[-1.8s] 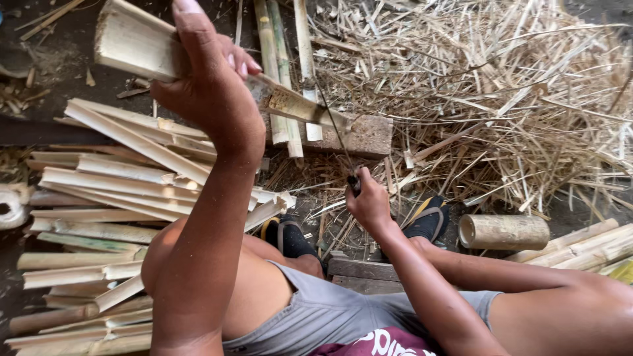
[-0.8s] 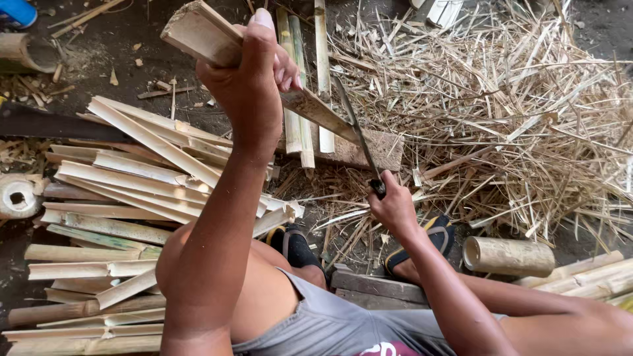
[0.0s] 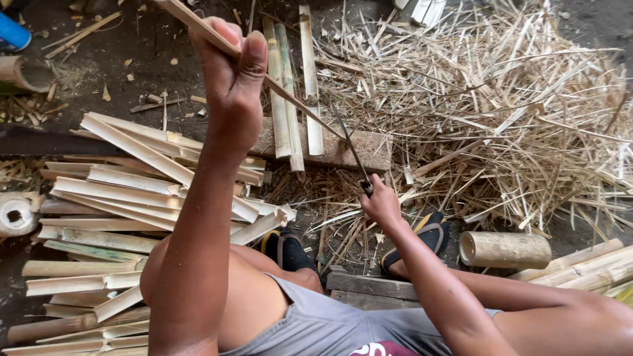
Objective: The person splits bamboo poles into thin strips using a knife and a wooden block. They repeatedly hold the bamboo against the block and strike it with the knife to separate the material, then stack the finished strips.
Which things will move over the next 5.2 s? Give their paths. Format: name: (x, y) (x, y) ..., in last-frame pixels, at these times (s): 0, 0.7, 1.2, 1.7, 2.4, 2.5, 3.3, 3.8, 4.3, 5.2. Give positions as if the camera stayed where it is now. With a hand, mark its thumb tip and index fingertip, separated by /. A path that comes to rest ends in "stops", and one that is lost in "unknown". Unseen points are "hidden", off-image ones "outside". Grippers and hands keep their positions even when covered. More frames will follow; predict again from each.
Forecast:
long knife with blue handle: (353, 151) (354, 126) (357, 149) (417, 175) (576, 152) (614, 193) (553, 146) (341, 107) (370, 144) (348, 153)
split bamboo strip: (272, 85) (306, 64) (288, 72) (278, 54) (536, 90) (587, 125) hidden hidden hidden hidden
left hand: (252, 32)/(239, 38) (314, 52)/(276, 25) (264, 26)/(224, 2) (347, 119)/(326, 103) (461, 171)/(457, 143) (499, 190)/(500, 160) (444, 167)/(441, 169) (328, 143)/(307, 128) (345, 143)/(318, 130) (324, 2)/(312, 21)
right hand: (361, 185)/(367, 177) (363, 194)/(369, 192) (368, 197)/(372, 191) (405, 196)/(411, 189) (551, 190)/(556, 190) (568, 216)/(573, 218) (539, 201)/(552, 192) (347, 141)/(355, 135) (359, 174)/(368, 173) (358, 193)/(361, 189)

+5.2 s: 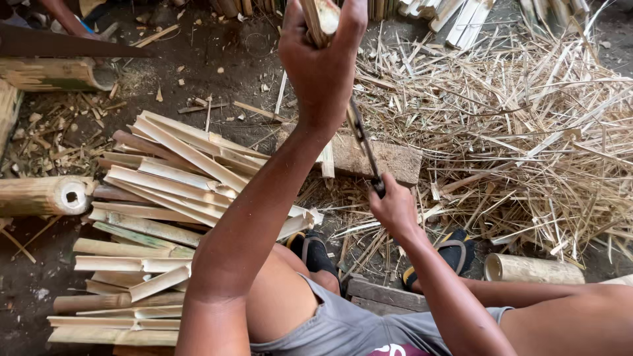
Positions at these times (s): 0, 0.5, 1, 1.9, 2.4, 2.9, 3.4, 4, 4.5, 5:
long knife with blue handle: (367, 150) (386, 111) (359, 153) (332, 133) (333, 137) (359, 165) (369, 155) (379, 154) (333, 125) (317, 129)
pale split bamboo strip: (338, 74) (323, 77) (313, 91) (295, 99) (296, 87) (294, 98) (288, 86) (309, 89) (295, 110) (287, 102)
left hand: outside/(342, 16) (316, 22)/(317, 26) (300, 43)/(303, 41) (262, 50)/(273, 61) (259, 45)/(269, 60) (257, 49)/(268, 64) (250, 40)/(262, 49) (301, 41)/(298, 48) (271, 70)/(276, 85) (251, 59)/(255, 76)
right hand: (373, 189)/(377, 186) (378, 173)/(387, 175) (367, 194)/(374, 192) (351, 200)/(361, 196) (356, 198)/(365, 195) (362, 194)/(368, 183) (373, 191)/(382, 182) (386, 198)/(389, 191) (346, 190)/(356, 182) (344, 180)/(347, 165)

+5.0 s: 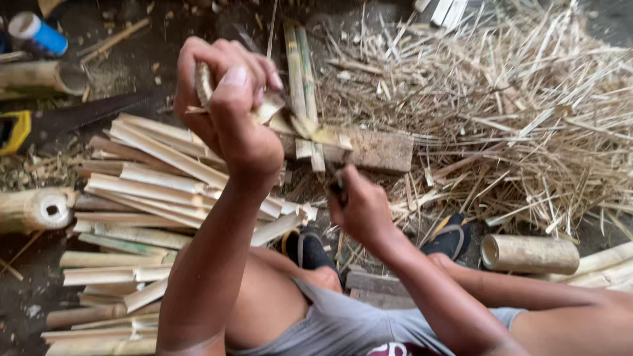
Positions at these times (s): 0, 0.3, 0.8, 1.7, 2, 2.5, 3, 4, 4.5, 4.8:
long knife with blue handle: (307, 133) (312, 129) (351, 162) (332, 136) (311, 137) (328, 128) (337, 139) (361, 160) (347, 124) (331, 127)
pale split bamboo strip: (272, 111) (249, 106) (247, 95) (275, 117) (260, 114) (263, 106) (244, 106) (247, 94) (306, 74) (276, 72)
left hand: (227, 71)/(233, 89) (201, 63)/(205, 76) (183, 45)/(217, 53) (181, 63)/(247, 102) (146, 44)/(220, 80) (161, 44)/(233, 80) (126, 40)/(202, 74) (132, 34)/(205, 55) (313, 53)/(276, 17) (278, 31)/outside
right hand: (338, 184)/(341, 169) (342, 188)/(344, 171) (368, 201)/(374, 191) (357, 201)/(364, 199) (349, 204)/(356, 197) (362, 198)/(364, 184) (363, 188)/(367, 176) (375, 197)/(379, 191) (365, 198)/(369, 194) (356, 193)/(361, 188)

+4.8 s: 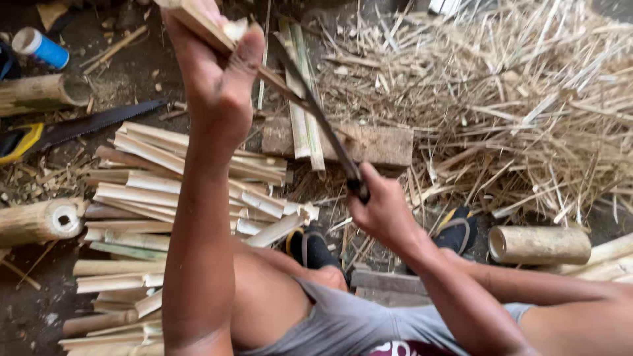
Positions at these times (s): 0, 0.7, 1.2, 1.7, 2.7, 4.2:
long knife with blue handle: (324, 124) (372, 154) (341, 117) (341, 118) (341, 131) (386, 157)
pale split bamboo strip: (262, 71) (265, 77) (286, 81) (277, 71) (269, 81) (309, 92)
left hand: (260, 29)/outside (243, 22)/outside (267, 17)/outside (250, 22)/(196, 2) (228, 10)/outside (301, 48)/(309, 57)
right hand: (352, 188)/(358, 183) (383, 191)/(384, 177) (360, 187)/(361, 175) (365, 189)/(367, 180) (363, 182)/(367, 174) (396, 208)/(399, 196)

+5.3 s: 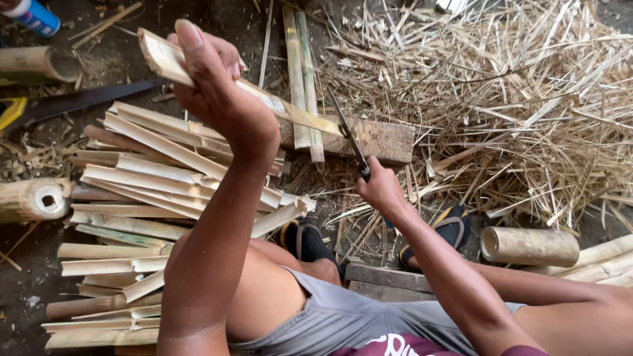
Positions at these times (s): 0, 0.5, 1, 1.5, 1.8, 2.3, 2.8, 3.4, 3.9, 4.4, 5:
long knife with blue handle: (350, 136) (355, 138) (318, 111) (355, 139) (324, 126) (359, 137) (366, 156) (361, 137) (349, 128) (361, 142) (344, 119)
pale split bamboo strip: (262, 99) (266, 81) (285, 95) (273, 98) (270, 91) (264, 87) (278, 100) (280, 93) (296, 100) (276, 91) (302, 69)
left hand: (189, 43)/(226, 68) (196, 24)/(234, 55) (245, 47)/(259, 72) (227, 42)/(239, 69) (214, 31)/(235, 60) (193, 31)/(232, 28) (204, 45)/(252, 42) (218, 27)/(255, 60) (265, 33)/(275, 73) (221, 13)/(241, 58) (283, 32)/(266, 4)
right hand: (362, 185)/(367, 175) (366, 181)/(373, 170) (347, 179)/(357, 171) (358, 177)/(365, 166) (350, 179)/(356, 169) (365, 187)/(370, 180) (372, 192)/(380, 185) (366, 188)/(371, 174) (368, 196)/(372, 190) (370, 195)/(375, 188) (360, 190)/(364, 187)

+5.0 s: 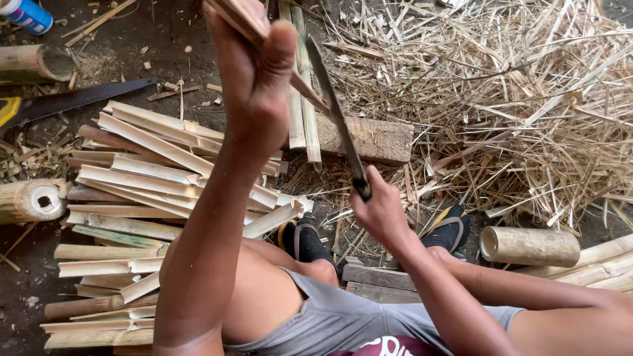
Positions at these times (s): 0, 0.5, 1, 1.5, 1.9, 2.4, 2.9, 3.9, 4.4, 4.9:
long knife with blue handle: (340, 121) (348, 140) (334, 105) (358, 141) (366, 143) (536, 114) outside (314, 131) (331, 123) (336, 159)
pale split bamboo strip: (292, 75) (279, 70) (295, 70) (276, 69) (290, 64) (448, 42) outside hidden hidden hidden
greenish split bamboo strip: (306, 79) (306, 79) (306, 79) (306, 79) (306, 79) (306, 79) (306, 79) (280, 112) (290, 163) (277, 111)
left hand: (270, 38)/(254, 9) (245, 9)/(247, 7) (270, 13)/(239, 2) outside (270, 21)/outside (420, 135)/(404, 115) (604, 325)/(601, 290) (305, 174)/(293, 152) (266, 92)/(269, 91) (264, 18)/(263, 26)
right hand: (357, 192)/(362, 190) (364, 189)/(367, 184) (350, 182)/(357, 180) (367, 186)/(370, 174) (373, 178)/(379, 170) (537, 169)/(543, 164) (583, 339)/(591, 345) (329, 170)/(332, 164) (339, 185)/(343, 181) (346, 206)/(354, 200)

